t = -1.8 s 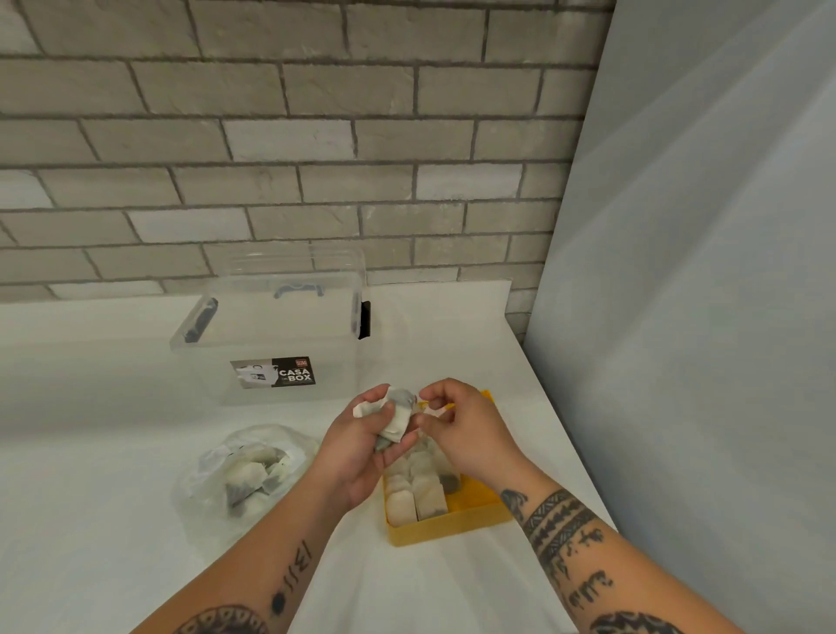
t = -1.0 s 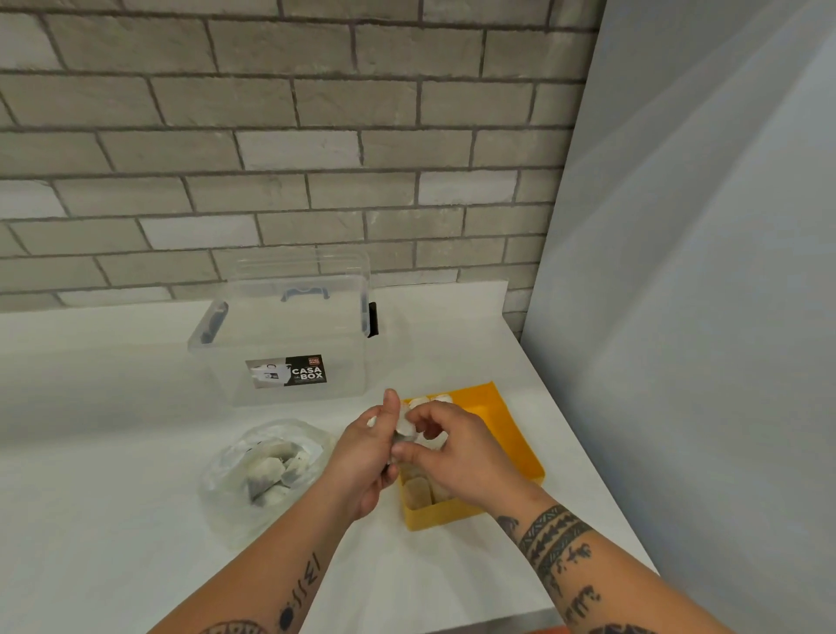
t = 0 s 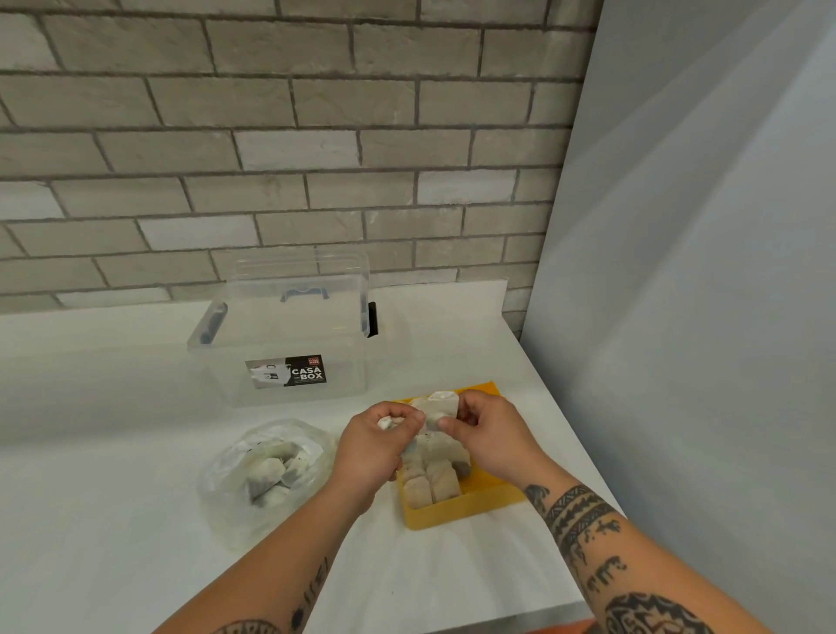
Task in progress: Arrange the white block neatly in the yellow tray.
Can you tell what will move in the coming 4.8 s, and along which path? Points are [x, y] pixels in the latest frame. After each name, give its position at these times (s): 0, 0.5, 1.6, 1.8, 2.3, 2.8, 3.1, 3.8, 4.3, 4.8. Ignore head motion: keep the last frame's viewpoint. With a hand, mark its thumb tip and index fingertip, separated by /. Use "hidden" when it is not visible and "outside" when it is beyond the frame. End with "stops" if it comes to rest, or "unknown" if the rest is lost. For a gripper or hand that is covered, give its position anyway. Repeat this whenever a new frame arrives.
white tea bag: [440, 409] [460, 459] hidden hidden [455, 470] [455, 470] [455, 470] [455, 470] hidden hidden
white tea bag: hidden hidden [396, 424] [396, 431] [419, 404] [431, 378] [455, 387] [458, 424] [457, 472] [459, 472]
left hand: [421, 413]/[418, 419] [396, 445]/[390, 438] [387, 399]/[401, 407] [390, 404]/[405, 406] [387, 389]/[404, 406] [415, 373]/[415, 376] [433, 377]/[431, 374] [434, 387]/[435, 387] [417, 391]/[424, 389] [397, 385]/[406, 385]
right hand: [435, 421]/[440, 417] [471, 461]/[475, 464] [417, 426]/[413, 411] [405, 444]/[392, 420] [426, 404]/[423, 409] [444, 394]/[446, 383] [464, 372]/[452, 373] [457, 413]/[458, 413] [453, 450]/[454, 447] [463, 446]/[461, 432]

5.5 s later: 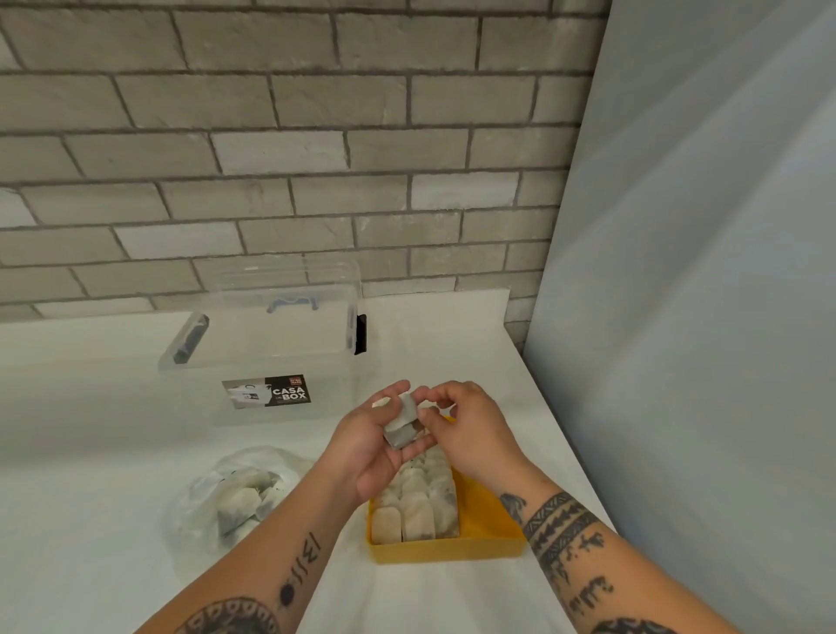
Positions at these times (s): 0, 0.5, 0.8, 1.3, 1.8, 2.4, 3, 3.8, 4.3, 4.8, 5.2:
white tea bag: [404, 416] [418, 413] [421, 440] [449, 491] [445, 517] stops
white tea bag: hidden hidden [391, 425] [381, 445] [380, 454] [389, 462] [427, 451] [468, 430] [456, 435] stops
left hand: [403, 399]/[415, 388] [412, 413]/[419, 412] [415, 428]/[415, 428] [398, 442]/[403, 446] [394, 451]/[403, 458] [396, 439]/[404, 445] [417, 445]/[421, 450] [388, 420]/[382, 402] [380, 421]/[385, 412] [449, 417]/[448, 406] [458, 414]/[453, 412]
right hand: [422, 405]/[419, 397] [435, 422]/[437, 425] [440, 434]/[449, 414] [458, 490]/[456, 483] [461, 520]/[457, 500] [446, 454]/[443, 448] [429, 461]/[434, 464] [468, 416]/[468, 415] [456, 415]/[458, 420] [460, 417]/[465, 418] [469, 415]/[471, 412]

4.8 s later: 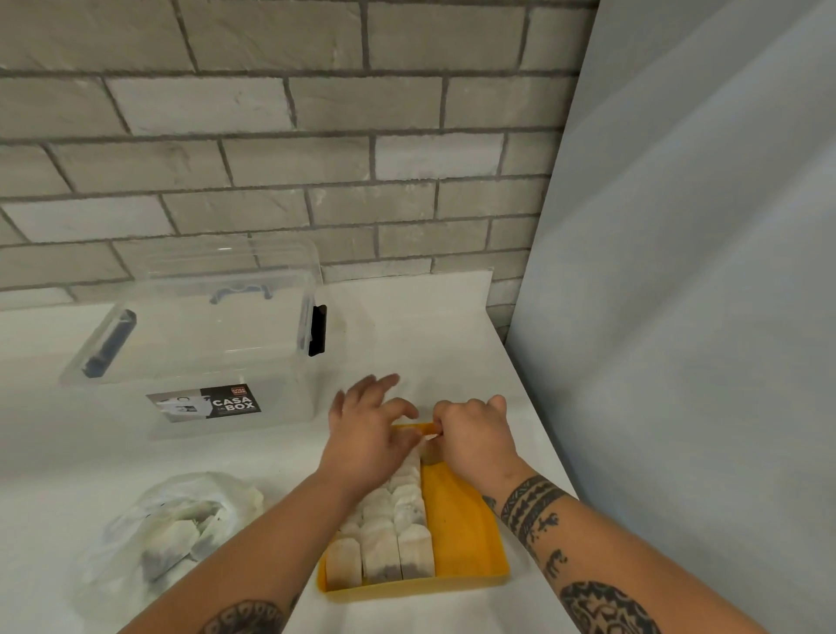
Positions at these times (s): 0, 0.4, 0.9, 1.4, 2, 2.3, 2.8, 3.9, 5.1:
translucent plastic bag: [172, 544] [172, 544] [172, 544] [172, 544] [192, 565] [202, 562] [174, 567] stops
left hand: [420, 429]/[418, 415] [430, 423]/[426, 420] [430, 424]/[425, 407] [273, 426]/[283, 416] [133, 549]/[141, 496] [120, 539]/[134, 520] [110, 534]/[155, 446] [104, 494]/[125, 467] [106, 511]/[119, 482]
right hand: [433, 428]/[439, 428] [443, 424]/[446, 421] [443, 418]/[446, 412] [298, 455]/[305, 444] [171, 551]/[175, 535] [155, 558]/[164, 531] [143, 523]/[138, 489] [136, 531]/[147, 491] [164, 562]/[178, 553]

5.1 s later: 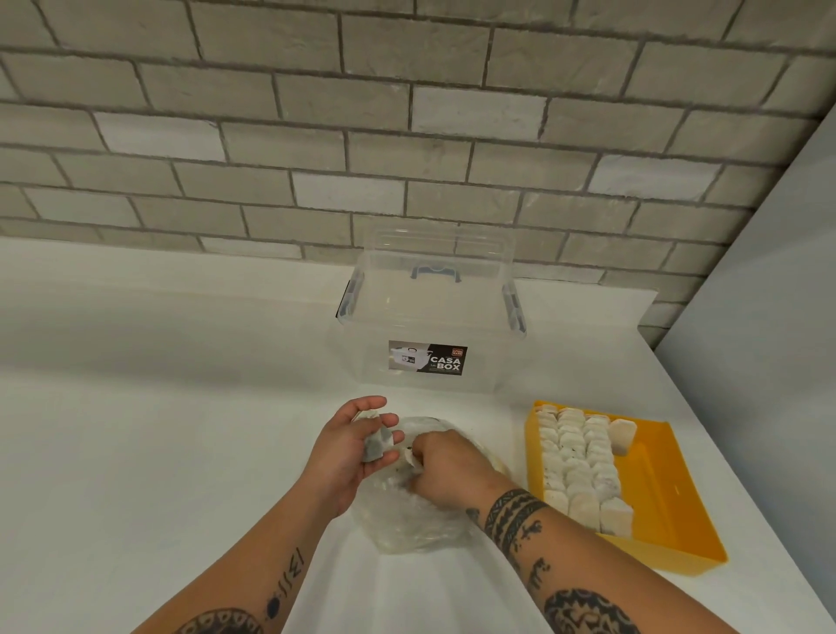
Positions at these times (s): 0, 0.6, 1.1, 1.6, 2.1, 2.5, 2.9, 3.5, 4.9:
white tea bag: hidden hidden [542, 392] [634, 396] [647, 437] [631, 450] [629, 441] [639, 440] hidden
white tea bag: hidden hidden hidden hidden hidden hidden hidden [586, 435] [630, 448]
bunch of white tea bags: [376, 442] [448, 415] [524, 433] [597, 438] [589, 436] [582, 444] [581, 444] [586, 443] [589, 407]
left hand: [380, 422]/[388, 403] [437, 363]/[483, 394] [534, 379]/[542, 399] [630, 406]/[626, 410] [603, 407]/[605, 403] [594, 415]/[598, 411] [593, 415]/[597, 413] [601, 394]/[604, 400] [615, 401]/[615, 399]
right hand: [409, 476]/[418, 472] [440, 410]/[449, 400] [536, 385]/[541, 397] [634, 383]/[633, 380] [651, 424]/[645, 421] [632, 430]/[628, 428] [627, 426]/[629, 417] [630, 416]/[637, 414] [640, 433]/[636, 429]

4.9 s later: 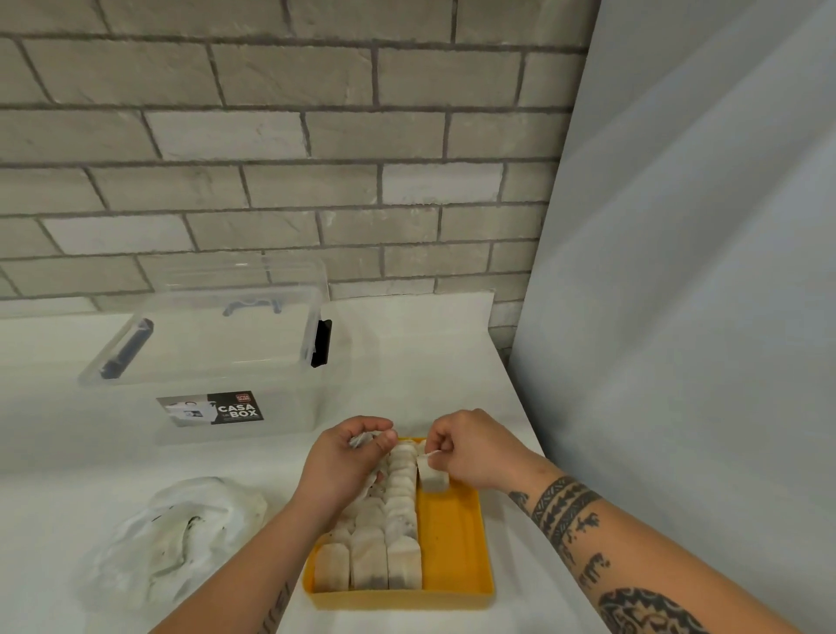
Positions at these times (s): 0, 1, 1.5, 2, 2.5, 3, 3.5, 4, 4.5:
white tea bag: hidden hidden [392, 457] [411, 459] [428, 436] [441, 452] [429, 485] stops
bunch of white tea bags: [366, 439] [366, 444] [379, 462] [394, 481] [393, 442] [354, 449] [353, 459] stops
left hand: [394, 428]/[395, 425] [394, 430]/[398, 433] [381, 401]/[411, 425] [397, 414]/[422, 446] [428, 436]/[425, 439] [380, 437]/[382, 440] [377, 449]/[380, 451] stops
right hand: [427, 456]/[426, 452] [429, 448]/[435, 449] [400, 467]/[390, 437] [416, 447]/[418, 450] [430, 426]/[432, 406] [446, 442]/[442, 436] [432, 462]/[423, 456] [430, 457]/[430, 448] [430, 458]/[437, 440]

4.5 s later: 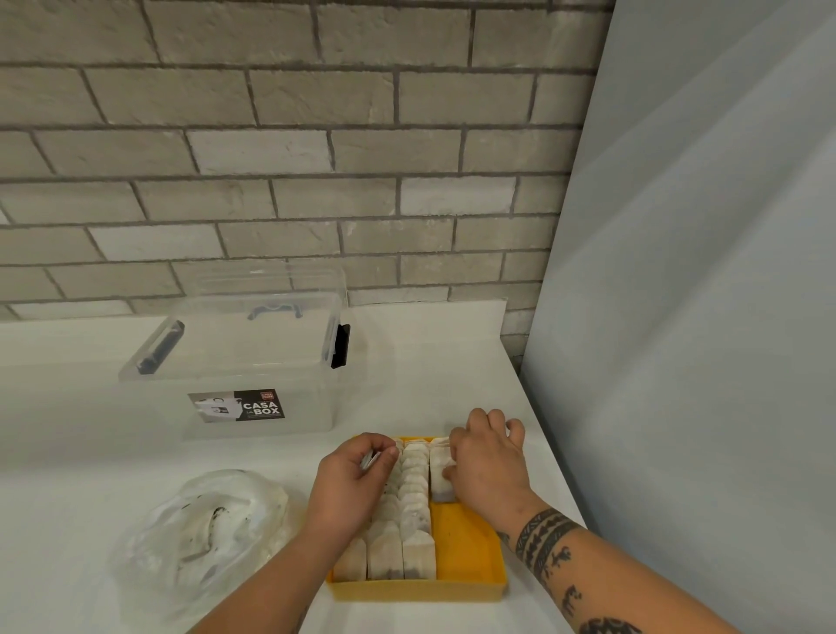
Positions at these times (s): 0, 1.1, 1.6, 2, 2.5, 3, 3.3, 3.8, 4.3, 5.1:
white tea bag: hidden [415, 434] [424, 436] [440, 446] [439, 491] stops
white tea bag: hidden hidden hidden hidden hidden hidden hidden [392, 451] [439, 435] [450, 452]
bunch of white tea bags: [371, 459] hidden [397, 421] [382, 433] [372, 449] [375, 450] [377, 453] [394, 445] [412, 436] [411, 436]
left hand: [392, 450]/[399, 450] [396, 371]/[427, 393] [420, 398]/[426, 415] [409, 421]/[411, 429] [397, 435]/[399, 444] [400, 439]/[400, 447] [402, 441]/[403, 450] [397, 450]/[401, 420] [448, 444]/[435, 416] [442, 435]/[446, 440]
right hand: [443, 457]/[450, 440] [421, 408]/[423, 414] [424, 408]/[431, 413] [440, 437]/[440, 435] [437, 466]/[440, 462] [447, 484]/[450, 447] [443, 484]/[447, 474] [440, 454]/[449, 456] [441, 428]/[446, 421] [441, 432]/[441, 427]

